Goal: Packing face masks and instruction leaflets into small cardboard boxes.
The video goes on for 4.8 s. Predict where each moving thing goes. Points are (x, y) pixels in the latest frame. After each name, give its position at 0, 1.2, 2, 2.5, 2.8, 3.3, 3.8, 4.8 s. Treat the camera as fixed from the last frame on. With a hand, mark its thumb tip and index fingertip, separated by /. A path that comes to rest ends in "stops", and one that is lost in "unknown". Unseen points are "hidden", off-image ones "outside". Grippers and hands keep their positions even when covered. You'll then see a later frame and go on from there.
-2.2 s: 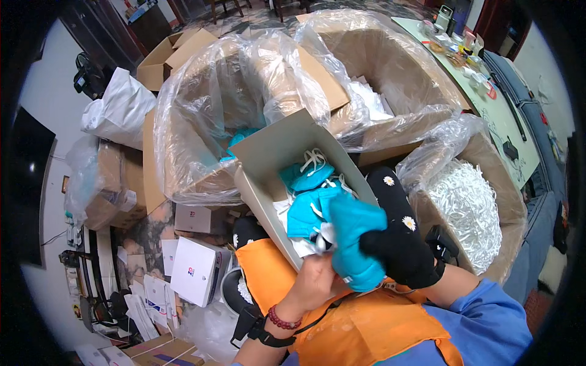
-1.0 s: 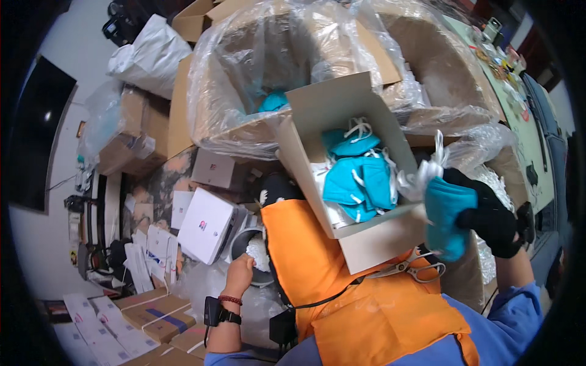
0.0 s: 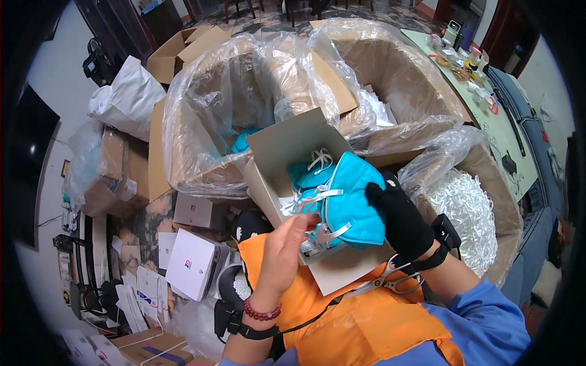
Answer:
stack of teal face masks: (353, 201) (336, 258) (328, 248) (316, 240) (336, 249) (325, 247) (315, 240) (297, 223)
bunch of white ear straps: hidden hidden (330, 226) (329, 231) (344, 223) (335, 230) (336, 247) (358, 201)
left hand: (296, 219)/(313, 225) (330, 245)/(325, 235) (323, 210)/(310, 220) (303, 197)/(295, 207) (332, 211)/(317, 220) (326, 203)/(311, 213) (318, 195)/(315, 202) (276, 171)/(282, 195)
right hand: (368, 195)/(364, 198) (352, 243)/(344, 225) (356, 236)/(347, 231) (357, 252)/(349, 249) (346, 229)/(340, 197) (341, 250)/(333, 239) (348, 282)/(336, 273) (339, 222)/(342, 221)

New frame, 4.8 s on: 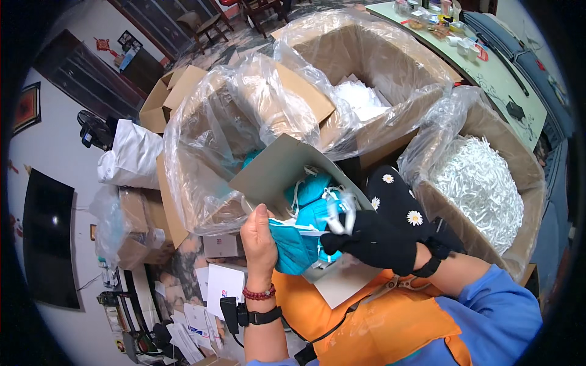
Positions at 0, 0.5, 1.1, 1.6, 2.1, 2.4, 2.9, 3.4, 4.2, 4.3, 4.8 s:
stack of teal face masks: (291, 247) (247, 245) (245, 246) (304, 256) (318, 241) (326, 253) (331, 256) (339, 254) (330, 245) (325, 242) (302, 228)
bunch of white ear straps: (339, 218) (424, 170) hidden hidden hidden hidden hidden hidden hidden hidden hidden
bunch of white ear straps: hidden (273, 229) (295, 226) (347, 223) (333, 218) (330, 225) (338, 240) (334, 229) (320, 226) (318, 226) (304, 223)
left hand: (259, 206)/(273, 224) (206, 219)/(225, 229) (214, 198)/(241, 221) (275, 194)/(311, 227) (257, 205)/(284, 210) (316, 209)/(303, 224) (315, 214)/(304, 229) (317, 213)/(320, 220) (311, 192)/(320, 209) (309, 186)/(314, 202) (280, 172)/(293, 196)
right hand: (321, 244)/(329, 238) (402, 185)/(395, 187) (485, 158)/(496, 162) (338, 242)/(332, 203) (340, 240)/(351, 224) (332, 240)/(337, 226) (349, 235)/(341, 231) (344, 230)/(335, 215) (327, 233)/(313, 218) (329, 239)/(316, 221) (305, 281)/(301, 270)

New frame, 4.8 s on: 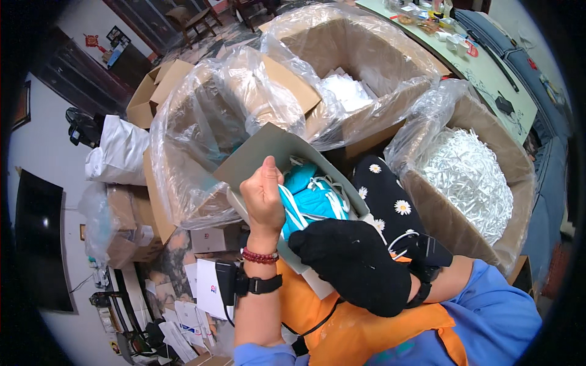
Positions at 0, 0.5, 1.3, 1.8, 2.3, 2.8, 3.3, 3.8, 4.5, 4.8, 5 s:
stack of teal face masks: (289, 216) (200, 183) hidden hidden hidden hidden hidden hidden hidden hidden hidden
stack of teal face masks: (320, 203) (320, 203) (320, 203) (323, 204) (317, 204) (317, 233) (331, 217) (333, 153) (334, 189) (336, 236) (310, 221)
bunch of white ear straps: (291, 209) (420, 212) hidden hidden hidden hidden hidden hidden hidden hidden hidden
left hand: (266, 159)/(280, 184) (163, 165)/(181, 168) (190, 154)/(191, 150) (320, 205)/(292, 193) (309, 207)/(298, 202) (323, 234)/(311, 223) (258, 218)/(254, 213) (287, 203)/(279, 192) (306, 222)/(299, 217) (270, 207)/(266, 203) (284, 207)/(277, 201)
right hand: (293, 268)/(289, 258) (424, 191)/(426, 196) (486, 150)/(492, 147) (458, 147)/(462, 130) (474, 140)/(469, 130) (339, 229)/(327, 219) (356, 213)/(351, 208) (365, 171)/(357, 155) (369, 177)/(362, 162) (355, 215)/(351, 207) (339, 208)/(335, 196)

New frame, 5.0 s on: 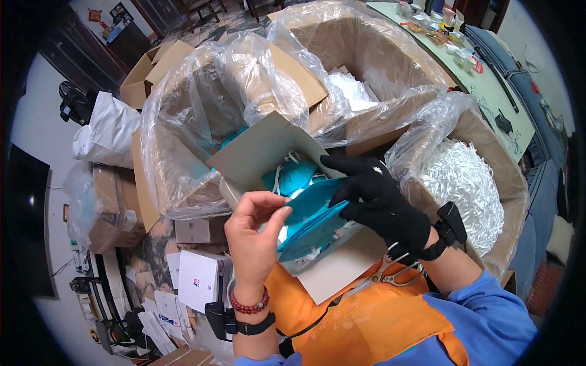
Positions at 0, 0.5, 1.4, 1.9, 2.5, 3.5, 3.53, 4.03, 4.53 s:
stack of teal face masks: (313, 224) (306, 218) (342, 193) (362, 163) (366, 154) (363, 180) (364, 178) (375, 165) (376, 163)
left hand: (285, 207)/(278, 200) (286, 216)/(282, 193) (324, 224)/(316, 201) (266, 222)/(269, 211) (307, 235)/(315, 232) (329, 238)/(318, 199) (327, 236)/(321, 205) (325, 226)/(310, 199) (323, 227)/(329, 217)
right hand: (343, 212)/(339, 199) (347, 207)/(343, 190) (349, 193)/(346, 183) (367, 153)/(365, 150) (376, 143)/(371, 143) (371, 173)/(359, 156) (373, 170)/(361, 153) (386, 154)/(378, 143) (384, 153)/(373, 143)

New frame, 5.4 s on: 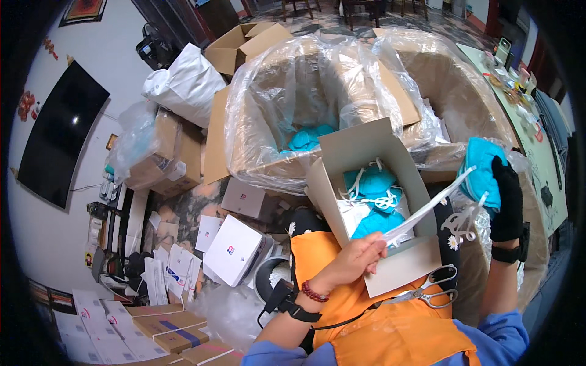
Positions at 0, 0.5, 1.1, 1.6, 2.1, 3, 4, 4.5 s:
stack of teal face masks: (483, 174) (463, 183) (466, 181) (468, 182) (471, 183) (484, 170) (434, 271) (433, 345)
left hand: (385, 243)/(385, 254) (366, 214)/(383, 218) (377, 219)/(383, 223) (366, 212)/(375, 215) (375, 216)/(382, 222) (375, 248)/(374, 262) (400, 289)/(410, 279) (368, 339)/(366, 335)
right hand: (499, 181)/(495, 160) (477, 174)/(469, 174) (481, 172)/(472, 169) (481, 177)/(474, 169) (479, 180)/(476, 172) (495, 165)/(489, 158) (413, 281)/(403, 255) (426, 347)/(408, 338)

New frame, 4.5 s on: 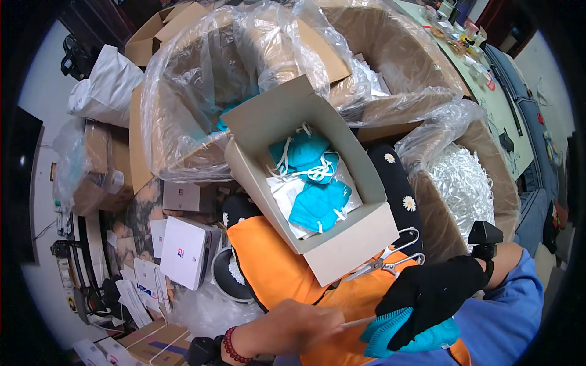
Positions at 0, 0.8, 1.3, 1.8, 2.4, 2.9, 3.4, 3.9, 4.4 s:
stack of teal face masks: (407, 333) (366, 263) (383, 302) (387, 300) (470, 227) (374, 156) (360, 143) (420, 91) (353, 274)
left hand: (334, 331)/(330, 327) (364, 283)/(363, 253) (367, 311)/(372, 284) (374, 312)/(379, 283) (246, 306)/(247, 315) (237, 285)/(220, 271) (341, 242)/(324, 188) (343, 237)/(349, 249) (341, 243)/(327, 243)
right hand: (397, 344)/(375, 334) (360, 266)/(350, 256) (370, 311)/(355, 285) (372, 309)/(351, 285) (425, 267)/(412, 260) (398, 131)/(376, 122) (409, 132)/(387, 108) (429, 117)/(426, 86) (371, 272)/(342, 256)

